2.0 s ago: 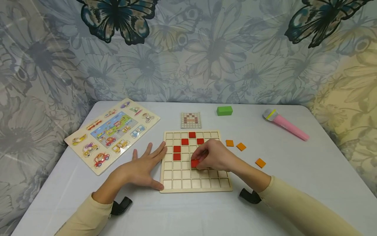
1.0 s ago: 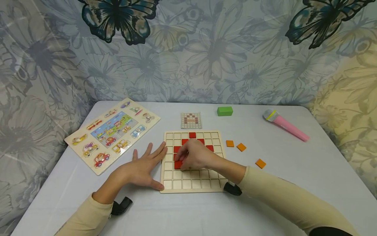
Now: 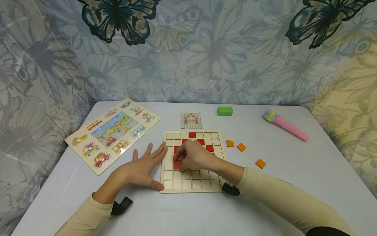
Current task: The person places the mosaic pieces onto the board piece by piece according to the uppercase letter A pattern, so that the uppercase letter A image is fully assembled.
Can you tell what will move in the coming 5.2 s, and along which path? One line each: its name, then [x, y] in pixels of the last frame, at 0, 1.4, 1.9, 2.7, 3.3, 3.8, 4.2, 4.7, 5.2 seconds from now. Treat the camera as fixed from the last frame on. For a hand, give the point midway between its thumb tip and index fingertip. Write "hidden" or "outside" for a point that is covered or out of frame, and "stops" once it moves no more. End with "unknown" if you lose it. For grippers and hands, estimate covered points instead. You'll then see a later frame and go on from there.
orange square mosaic tile: [230, 144] hidden hidden [230, 144] [230, 144] [230, 143] [226, 143] [214, 148] [203, 151]
right hand: [182, 168] [209, 152] [227, 144] [237, 144] [236, 145] [236, 144] [231, 144] [219, 149] [210, 152]

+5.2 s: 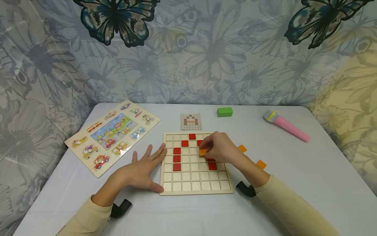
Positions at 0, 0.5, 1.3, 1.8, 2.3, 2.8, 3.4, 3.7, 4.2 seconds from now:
orange square mosaic tile: [203, 152] [192, 155] [185, 158] stops
right hand: [209, 153] [198, 158] [192, 159] [192, 160] [193, 158] [207, 152] [231, 145] [240, 145] [247, 148]

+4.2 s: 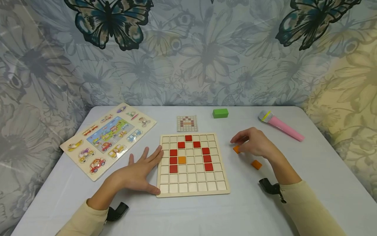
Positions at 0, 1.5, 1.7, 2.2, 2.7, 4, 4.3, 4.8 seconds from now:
orange square mosaic tile: [237, 149] [235, 149] [234, 149] [226, 151] [214, 150] [191, 159] stops
right hand: [242, 148] [241, 150] [240, 150] [231, 151] [219, 151] [196, 162] stops

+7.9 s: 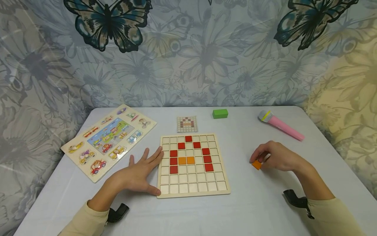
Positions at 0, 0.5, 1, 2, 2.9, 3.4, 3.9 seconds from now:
orange square mosaic tile: [256, 165] [255, 163] [252, 161] [238, 156] [212, 153] [202, 157] hidden
right hand: [263, 166] [259, 166] [257, 163] [242, 158] [217, 155] [208, 159] unknown

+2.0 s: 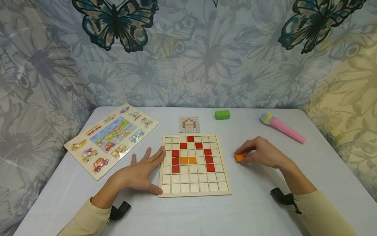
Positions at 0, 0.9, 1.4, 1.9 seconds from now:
orange square mosaic tile: [240, 157] [214, 154] [204, 157] hidden
right hand: [244, 159] [219, 155] [210, 160] unknown

